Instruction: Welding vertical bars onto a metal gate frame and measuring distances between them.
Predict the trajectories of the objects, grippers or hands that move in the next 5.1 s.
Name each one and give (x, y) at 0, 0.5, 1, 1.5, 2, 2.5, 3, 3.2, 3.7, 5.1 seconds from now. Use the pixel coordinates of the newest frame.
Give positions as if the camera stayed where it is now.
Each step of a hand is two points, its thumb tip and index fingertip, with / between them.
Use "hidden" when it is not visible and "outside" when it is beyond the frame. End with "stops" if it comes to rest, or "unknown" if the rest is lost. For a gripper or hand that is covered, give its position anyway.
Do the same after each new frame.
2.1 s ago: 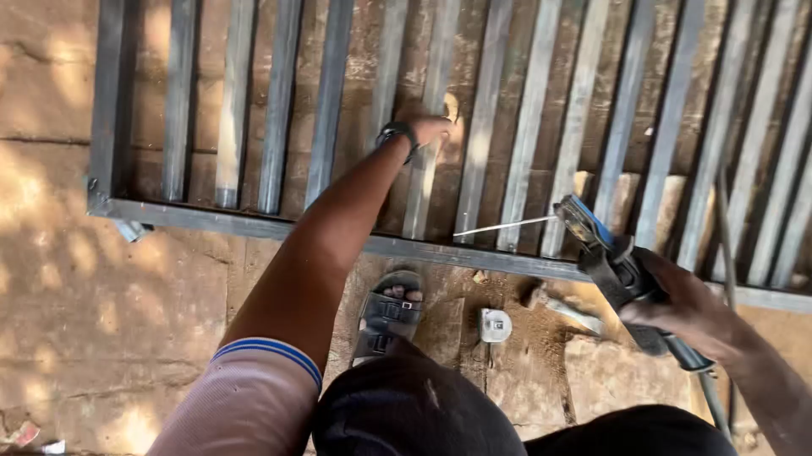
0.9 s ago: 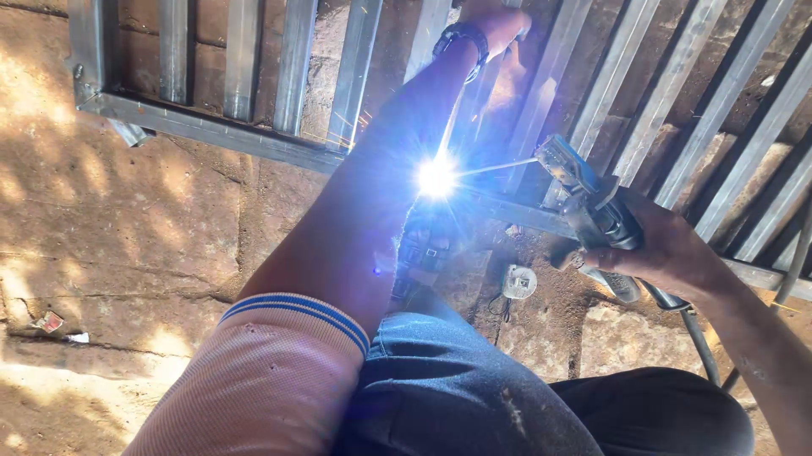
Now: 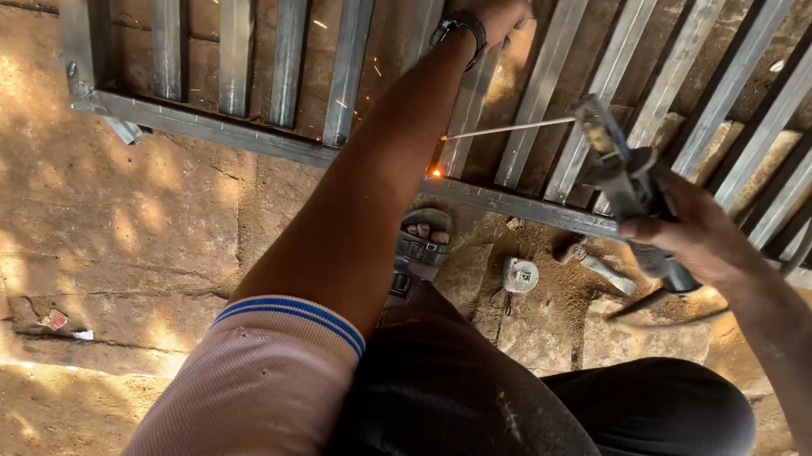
black and blue welding electrode holder with rod: (632, 193) (631, 215) (617, 217) (619, 218) (759, 247) (727, 426) (670, 372) (646, 352) stops
silver tape measure: (520, 275) (520, 275) (520, 275) (520, 275) (520, 275) (520, 275) (520, 275) (520, 275) (512, 296) (733, 227)
left hand: (518, 18)/(507, 24) (518, 22)/(504, 28) (509, 27)/(499, 33) (509, 28)/(496, 38) (539, 25)/(522, 18) (589, 93)/(562, 25) (581, 84)/(558, 14) (572, 75)/(546, 10) (566, 77)/(538, 13) (560, 62)/(536, 7)
right hand: (631, 234)/(613, 199) (625, 264)/(623, 233) (609, 264)/(600, 217) (608, 266)/(604, 221) (715, 299)/(725, 282) (707, 431)/(714, 433) (590, 342)/(614, 344) (537, 321)/(570, 298) (485, 299)/(500, 269) (668, 230)/(688, 217)

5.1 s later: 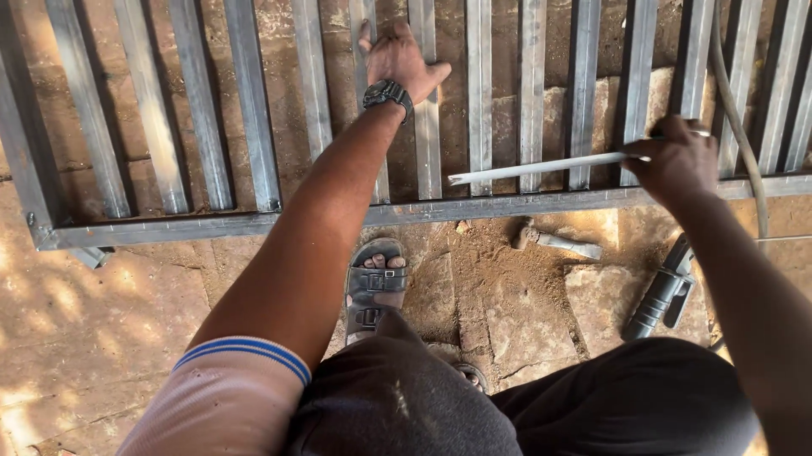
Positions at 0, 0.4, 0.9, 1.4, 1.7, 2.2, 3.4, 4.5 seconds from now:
black and blue welding electrode holder with rod: (665, 289) (665, 289) (665, 289) (665, 289) (665, 289) (665, 289) (658, 290) (689, 217)
silver tape measure: (679, 137) (659, 139) (626, 139) (588, 138) (545, 239) (510, 269) stops
left hand: (444, 70)/(402, 38) (440, 66)/(399, 35) (440, 68)/(396, 34) (436, 65)/(397, 37) (438, 65)/(399, 33) (446, 66)/(404, 34) (449, 54)/outside (440, 75)/(390, 37)
right hand: (623, 165)/(636, 146) (607, 170)/(609, 160) (579, 169)/(578, 158) (545, 171)/(549, 159) (536, 260)/(522, 244) (451, 206)/(455, 176) (645, 317)/(652, 311) (703, 215)/(687, 198)

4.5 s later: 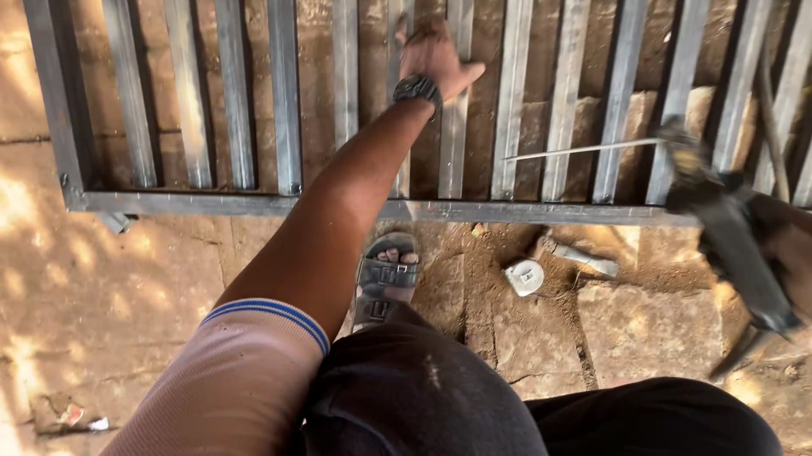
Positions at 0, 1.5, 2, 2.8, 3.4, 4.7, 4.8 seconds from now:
black and blue welding electrode holder with rod: (723, 228) (575, 175) (575, 181) (600, 175) (608, 190) stops
left hand: (480, 68)/(435, 26) (475, 56)/(441, 32) (476, 55)/(442, 33) (479, 54)/(452, 32) (480, 55)/(451, 36) stops
right hand: (736, 228)/(720, 212) (589, 240)/(577, 203) (594, 246)/(580, 200) (613, 232)/(613, 193) (616, 248)/(620, 202) (621, 242)/(622, 207) (617, 241)/(616, 203)

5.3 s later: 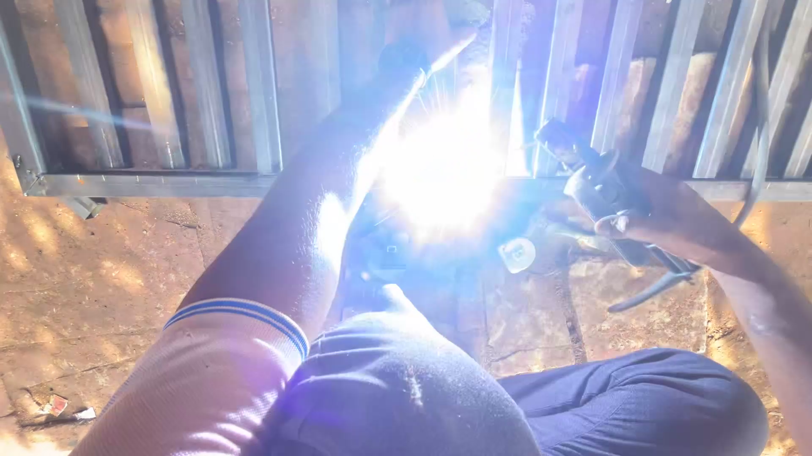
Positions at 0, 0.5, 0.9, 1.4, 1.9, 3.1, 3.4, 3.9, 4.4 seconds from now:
black and blue welding electrode holder with rod: (601, 193) (607, 195) (599, 197) (725, 278) (574, 266) hidden hidden hidden hidden
silver tape measure: (516, 255) (516, 255) (516, 255) (516, 255) hidden (443, 120) (614, 57) (671, 88) (671, 93)
left hand: (468, 29)/(438, 5) (466, 30)/(440, 4) (467, 31)/(437, 6) (454, 65)/(415, 36) unknown
right hand: (602, 233)/(597, 188) (605, 238)/(607, 197) (597, 239)/(587, 191) (685, 308)/(745, 284) (579, 330)/(593, 327) (456, 140)/(444, 108) (608, 82)/(582, 49) (634, 106)/(646, 92) (626, 113)/(637, 97)

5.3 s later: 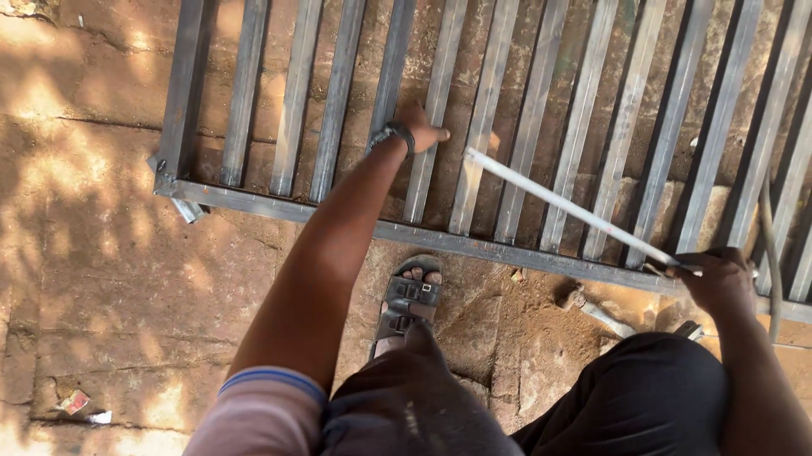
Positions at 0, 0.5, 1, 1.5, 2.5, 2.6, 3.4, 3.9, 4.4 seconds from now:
silver tape measure: (710, 267) (719, 270) (737, 245) (732, 235) (690, 219) (678, 218) (670, 218) (587, 284) (491, 305)
left hand: (445, 138)/(421, 120) (454, 148)/(427, 133) (455, 146)/(417, 114) (461, 141)/(423, 117) (457, 142)/(420, 114) (457, 141)/(420, 115) (458, 135)/(419, 121) (454, 140)/(421, 118) (452, 144)/(417, 118)
right hand: (668, 271)/(679, 260) (676, 278)/(688, 264) (690, 254)/(701, 243) (685, 248)/(692, 233) (647, 238)/(653, 223) (637, 238)/(641, 225) (628, 236)/(631, 222) (575, 305)/(572, 298) (454, 265)/(458, 271)

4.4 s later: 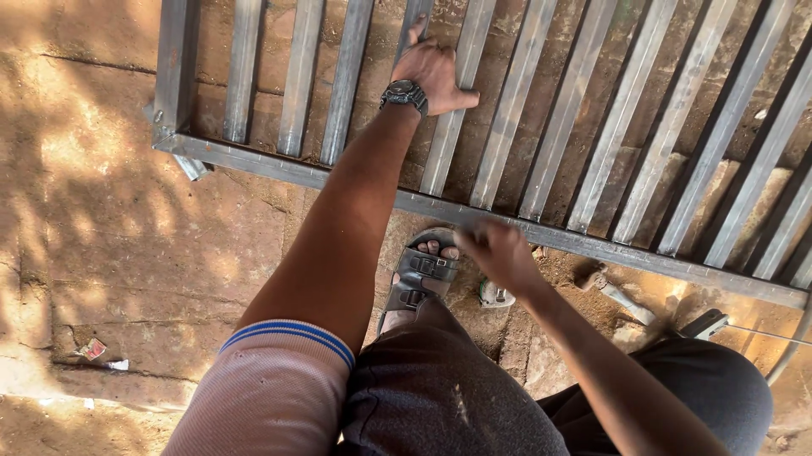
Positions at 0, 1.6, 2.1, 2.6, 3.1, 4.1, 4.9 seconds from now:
black and blue welding electrode holder with rod: (704, 326) (704, 326) (738, 246) (762, 188) (587, 210) (566, 211) (569, 205)
left hand: (474, 101)/(438, 66) (471, 91)/(432, 43) (471, 94)/(434, 46) (467, 84)/(428, 51) stops

